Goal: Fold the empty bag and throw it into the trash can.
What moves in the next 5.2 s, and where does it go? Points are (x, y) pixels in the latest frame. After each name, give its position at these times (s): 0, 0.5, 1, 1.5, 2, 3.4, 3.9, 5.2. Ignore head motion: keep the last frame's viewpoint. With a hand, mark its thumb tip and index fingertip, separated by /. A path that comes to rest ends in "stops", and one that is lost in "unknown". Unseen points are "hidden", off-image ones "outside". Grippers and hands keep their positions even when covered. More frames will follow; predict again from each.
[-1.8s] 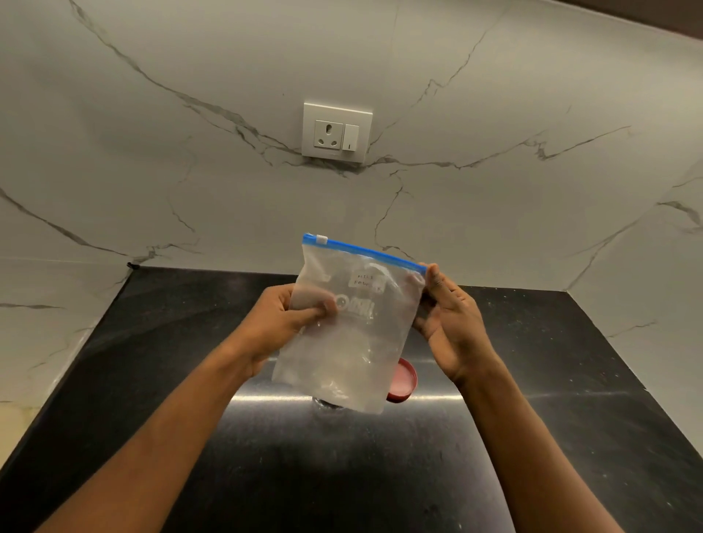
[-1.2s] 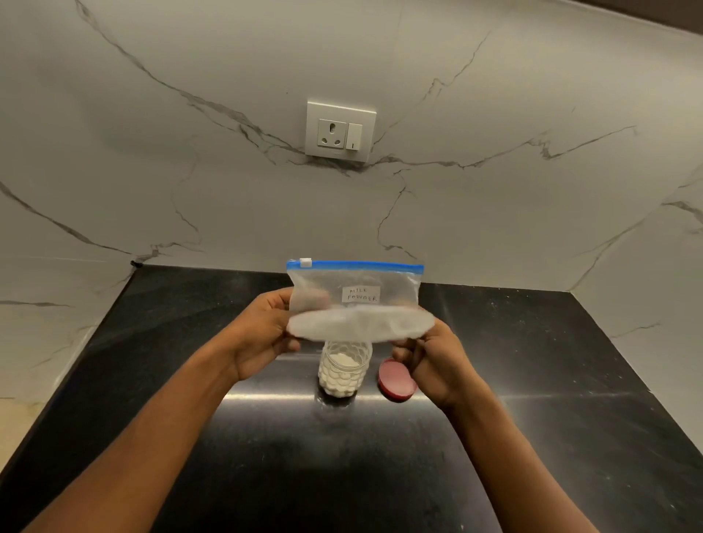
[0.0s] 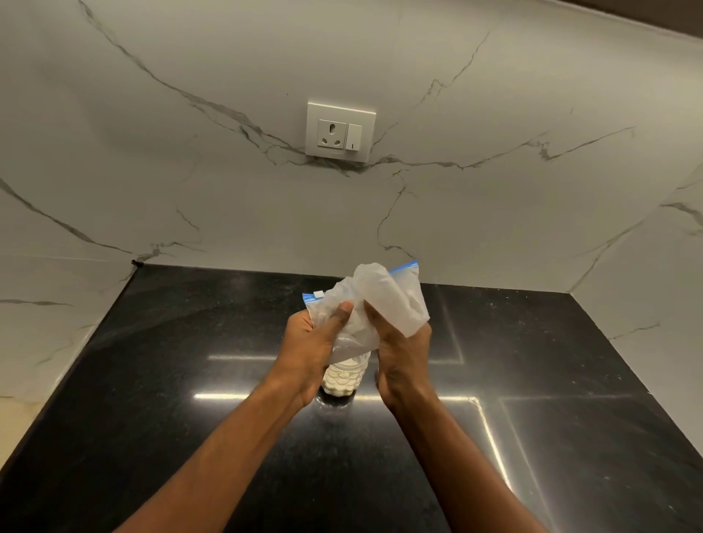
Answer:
clear zip bag with blue seal: (368, 306) (351, 310) (342, 309) (345, 313) (354, 334) (260, 365) (30, 510) outside
left hand: (348, 304)/(350, 302) (350, 298)/(361, 302) (370, 293)/(365, 296) (337, 290)/(346, 290) (337, 336)/(362, 320) (244, 372)/(215, 347) outside outside
right hand: (367, 300)/(387, 284) (346, 319)/(366, 283) (343, 320)/(349, 285) (366, 317)/(380, 283) (375, 336)/(366, 327) (277, 389)/(275, 387) outside outside

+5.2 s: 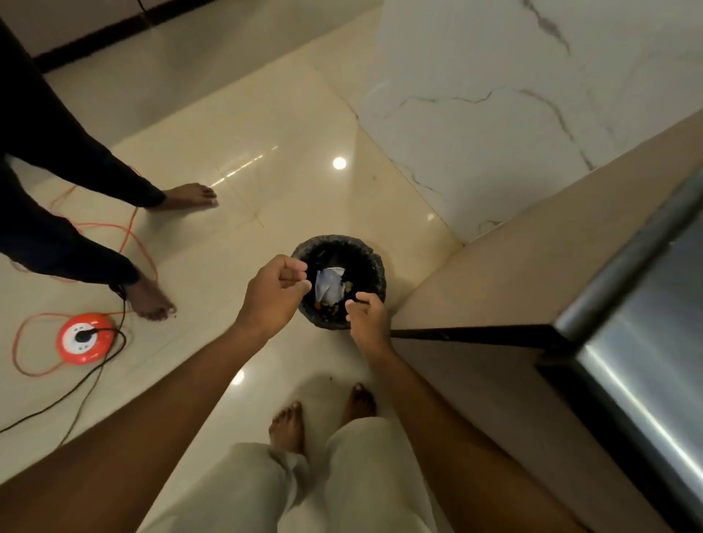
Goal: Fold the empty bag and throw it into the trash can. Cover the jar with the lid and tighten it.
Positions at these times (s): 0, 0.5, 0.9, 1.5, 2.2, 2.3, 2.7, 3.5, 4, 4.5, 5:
left hand: (305, 284)/(304, 273) (616, 409)/(630, 389) outside outside outside outside outside outside outside outside outside
right hand: (350, 303)/(355, 296) (695, 494)/(650, 427) outside outside outside outside outside outside outside outside outside

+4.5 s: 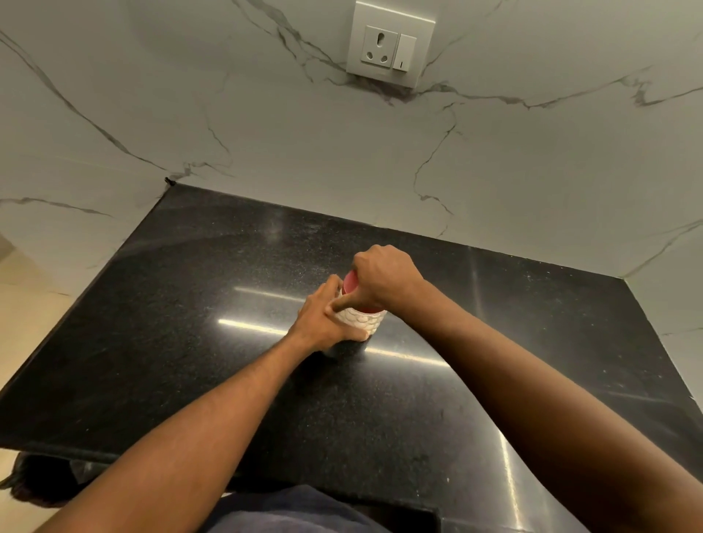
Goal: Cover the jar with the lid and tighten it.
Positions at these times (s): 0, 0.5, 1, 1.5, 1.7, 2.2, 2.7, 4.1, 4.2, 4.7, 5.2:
round red jar lid: (355, 286) (364, 276) (358, 285) (366, 296) (359, 291) (362, 288) stops
left hand: (369, 334)/(349, 295) (370, 335)/(351, 287) (370, 335)/(349, 293) (373, 338)/(360, 284) (373, 338)/(355, 288) stops
right hand: (326, 307)/(362, 277) (371, 302)/(339, 259) (344, 307)/(353, 266) (334, 271)/(381, 278) (357, 316)/(343, 272) (349, 311)/(349, 268) (377, 312)/(337, 282) (349, 259)/(390, 272) (352, 270)/(369, 270) (364, 270)/(363, 271) (357, 258)/(386, 274)

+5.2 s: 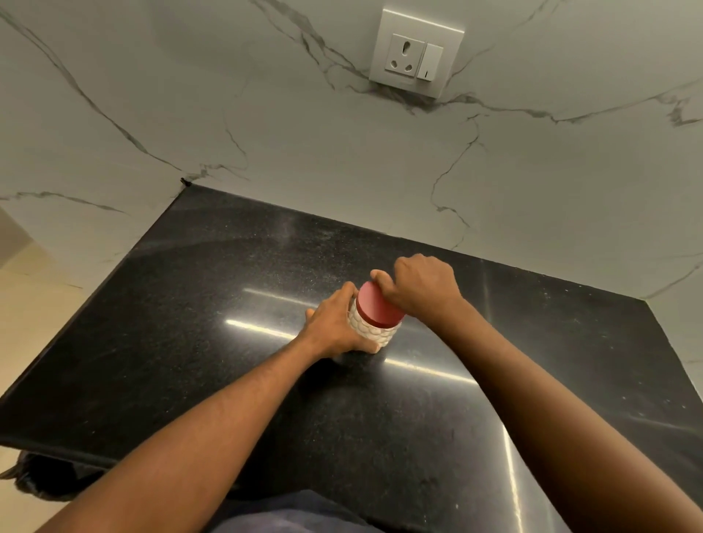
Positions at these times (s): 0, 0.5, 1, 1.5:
clear textured jar of white powder: (372, 325) (373, 328) (374, 321) (334, 265)
round red jar lid: (379, 304) (380, 290) (390, 299) (343, 239)
left hand: (382, 347)/(363, 302) (372, 345)/(355, 322) (387, 347)/(366, 302) (333, 273)/(328, 237)
right hand: (372, 270)/(400, 287) (354, 292)/(391, 283) (373, 308)/(399, 287) (338, 244)/(357, 238)

